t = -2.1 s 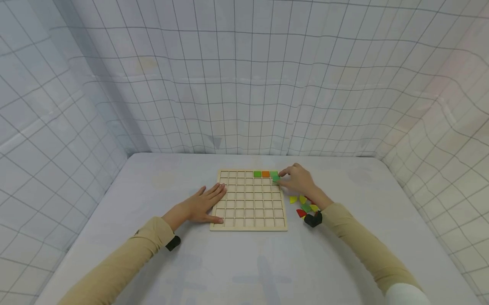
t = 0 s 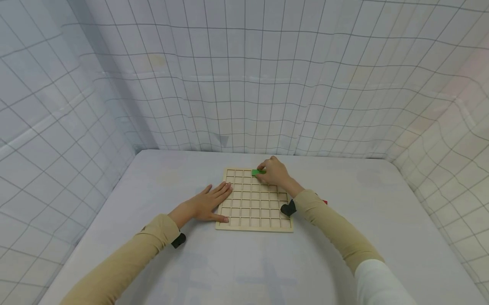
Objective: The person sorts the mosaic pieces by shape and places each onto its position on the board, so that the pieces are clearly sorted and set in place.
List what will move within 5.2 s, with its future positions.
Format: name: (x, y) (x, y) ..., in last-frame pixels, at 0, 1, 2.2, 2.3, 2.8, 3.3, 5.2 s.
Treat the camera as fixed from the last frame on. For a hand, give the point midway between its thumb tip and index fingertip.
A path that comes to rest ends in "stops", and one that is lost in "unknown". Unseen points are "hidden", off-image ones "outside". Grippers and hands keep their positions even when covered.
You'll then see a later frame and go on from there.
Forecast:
right hand: (249, 173) (249, 174) (269, 174) (272, 174) (285, 177) (297, 184) (320, 203)

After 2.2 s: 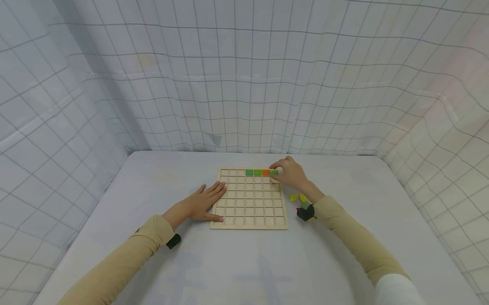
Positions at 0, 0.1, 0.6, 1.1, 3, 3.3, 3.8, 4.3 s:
right hand: (262, 173) (265, 173) (278, 176) (290, 182) (313, 201) stops

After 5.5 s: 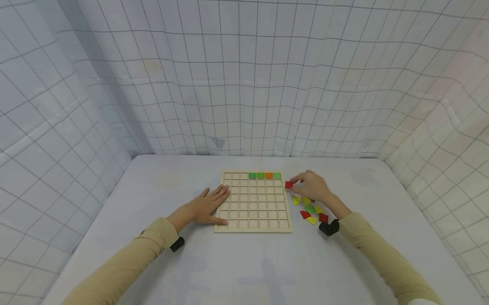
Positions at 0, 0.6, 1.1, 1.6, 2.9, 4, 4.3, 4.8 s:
red square tile: (289, 185) (272, 178) (261, 174) (253, 171) (244, 174) stops
right hand: (283, 186) (266, 180) (255, 176) (247, 173) (238, 174) (241, 174) (248, 173) (262, 171)

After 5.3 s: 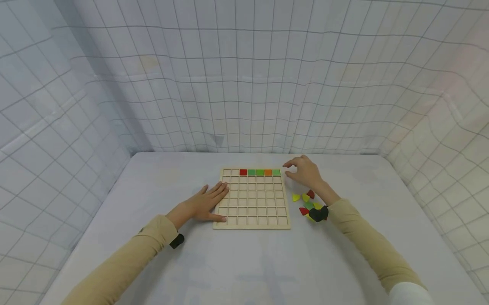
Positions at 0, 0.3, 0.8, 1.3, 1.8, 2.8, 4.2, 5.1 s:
light green square tile: (309, 205) (309, 205) (309, 205) (309, 205) (309, 205) (309, 205) (308, 206) (296, 193)
right hand: (277, 170) (285, 172) (295, 181) (301, 190) (304, 201) (302, 207) (301, 208) (289, 193)

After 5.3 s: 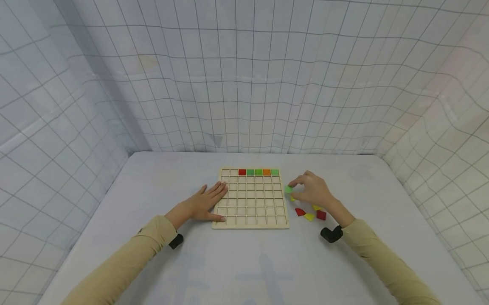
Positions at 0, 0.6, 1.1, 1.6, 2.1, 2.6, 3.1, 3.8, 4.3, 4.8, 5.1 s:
light green square tile: (289, 190) (270, 185) (257, 180) (249, 176) (241, 172) (237, 171) stops
right hand: (282, 191) (264, 186) (251, 181) (242, 177) (235, 173) (230, 172) (228, 172) (227, 172) (227, 172) (230, 171) (235, 169)

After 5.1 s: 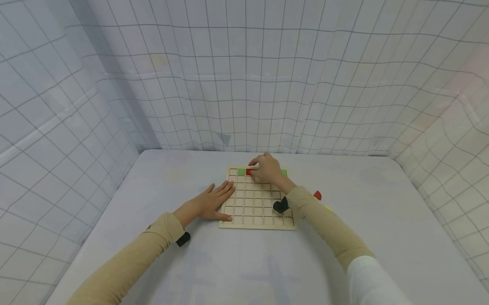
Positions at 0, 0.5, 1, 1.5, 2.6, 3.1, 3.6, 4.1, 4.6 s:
right hand: (242, 169) (254, 168) (268, 168) (283, 170) (314, 189) (319, 199) (324, 209) (327, 216) (328, 220)

